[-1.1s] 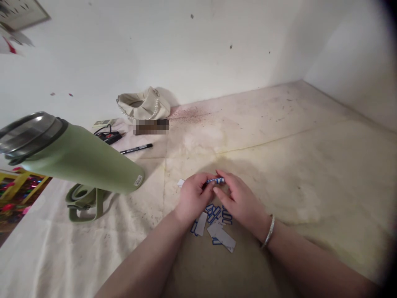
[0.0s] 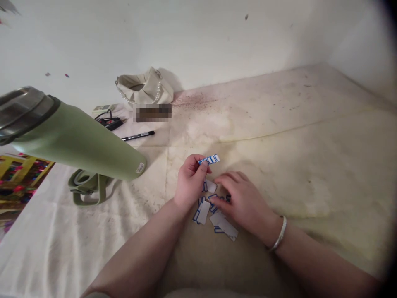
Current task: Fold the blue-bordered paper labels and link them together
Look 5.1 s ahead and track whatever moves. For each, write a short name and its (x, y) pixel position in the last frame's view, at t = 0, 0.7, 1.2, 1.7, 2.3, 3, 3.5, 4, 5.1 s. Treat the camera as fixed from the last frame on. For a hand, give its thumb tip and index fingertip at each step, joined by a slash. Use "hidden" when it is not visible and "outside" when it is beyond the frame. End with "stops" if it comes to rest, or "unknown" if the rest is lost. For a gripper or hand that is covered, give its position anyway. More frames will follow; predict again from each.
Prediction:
chain of folded blue-bordered labels: (209, 160) (213, 162) (213, 163) (214, 163) (213, 163) (221, 177) (219, 178) (220, 176) (222, 174)
blue-bordered paper label strip: hidden hidden (223, 197) (228, 191) (228, 190) (230, 182) (226, 183) (228, 181) (232, 181)
left hand: (208, 162)/(208, 163) (210, 164)/(210, 164) (210, 165)/(211, 165) (211, 165)/(211, 165) (211, 165)/(212, 166) (223, 180)/(226, 181) (223, 182)/(226, 183) (224, 180)/(227, 180) (224, 177)/(225, 177)
right hand: (216, 194)/(215, 184) (215, 206)/(214, 194) (220, 205)/(221, 192) (227, 193)/(224, 192) (230, 181)/(222, 171) (233, 181)/(227, 179) (229, 179)/(223, 178) (227, 179)/(225, 174) (228, 181)/(228, 183)

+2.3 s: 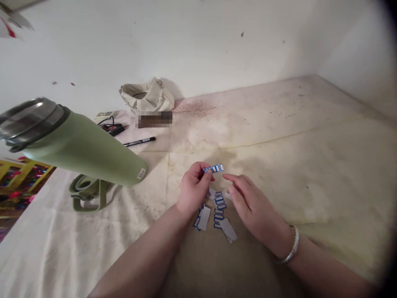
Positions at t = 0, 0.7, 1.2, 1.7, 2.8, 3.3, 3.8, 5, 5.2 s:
chain of folded blue-bordered labels: (213, 169) (221, 183) (220, 183) (221, 182) (222, 180) stops
blue-bordered paper label strip: (228, 195) (230, 188) (226, 189) (228, 186) (232, 187) (229, 184) (232, 184) (231, 181) (231, 179)
left hand: (211, 171)/(212, 172) (223, 186)/(226, 187) (223, 188)/(226, 189) (224, 186)/(227, 186) (224, 183)/(225, 183) (225, 183)/(226, 183) (225, 183)/(226, 184) (225, 183)/(226, 186) (223, 181)/(225, 183)
right hand: (230, 187)/(222, 177) (233, 187)/(227, 185) (229, 185)/(223, 183) (228, 185)/(225, 180) (228, 187)/(229, 188) (231, 186)/(222, 180) (228, 185)/(227, 183) stops

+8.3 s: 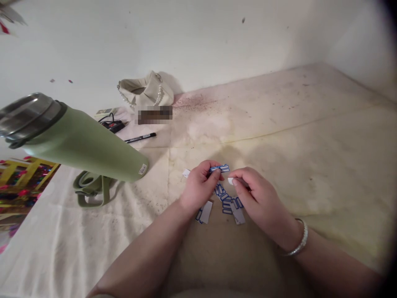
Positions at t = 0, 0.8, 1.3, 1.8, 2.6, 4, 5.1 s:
chain of folded blue-bordered labels: (219, 168) (220, 174) (220, 174) (224, 174) (221, 176) stops
left hand: (220, 171)/(222, 169) (224, 177)/(226, 177) (223, 175)/(227, 177) (223, 173)/(229, 175) (227, 177)/(229, 178) stops

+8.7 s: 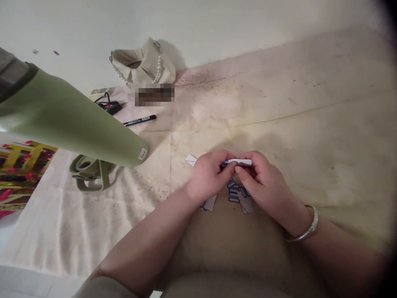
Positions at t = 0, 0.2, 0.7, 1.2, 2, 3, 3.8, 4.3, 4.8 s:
blue-bordered paper label strip: (241, 161) (240, 162) (240, 162) (238, 161) (235, 156) (250, 148) (235, 165) stops
left hand: (234, 164)/(237, 163) (234, 164)/(237, 163) (234, 164)/(236, 163) (234, 163)/(235, 163) (231, 160)/(232, 161) (228, 153)/(230, 154) (230, 157)/(236, 157) (229, 158)/(235, 159) (220, 145)/(237, 160)
right hand: (237, 168)/(237, 164) (237, 168)/(237, 163) (237, 168)/(237, 164) (239, 163)/(238, 164) (246, 158)/(244, 161) (258, 152)/(259, 153) (244, 164)/(238, 164) (243, 165)/(236, 164) (243, 167)/(235, 166)

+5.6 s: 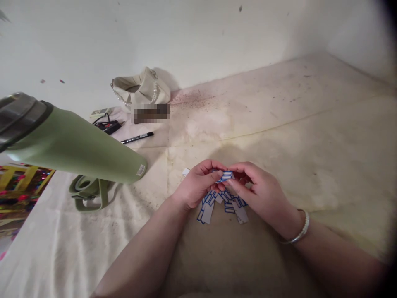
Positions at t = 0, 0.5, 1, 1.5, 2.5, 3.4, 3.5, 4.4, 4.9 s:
chain of folded blue-bordered labels: (223, 175) (213, 163) (213, 163) (213, 163) (226, 171) (209, 162) (207, 161) (202, 160) (202, 160)
blue-bordered paper label strip: (241, 202) (236, 194) (233, 188) (231, 187) (232, 170) hidden hidden hidden hidden
pile of loose blue-bordered labels: (222, 205) (222, 205) (222, 205) (222, 205) (222, 205) (222, 205) (222, 205) (213, 204) (213, 206)
left hand: (226, 173)/(225, 170) (214, 163)/(212, 160) (213, 162)/(214, 161) (214, 163)/(222, 157) (228, 172)/(236, 166) (213, 160)/(220, 159) (210, 158)/(217, 157) (204, 156)/(208, 155) (205, 157)/(211, 157)
right hand: (231, 179)/(226, 171) (224, 190)/(224, 179) (228, 189)/(226, 187) (227, 189)/(224, 186) (228, 178)/(227, 181) (231, 175)/(229, 180) (229, 178)/(227, 181) (219, 202)/(212, 195) (218, 208)/(215, 196)

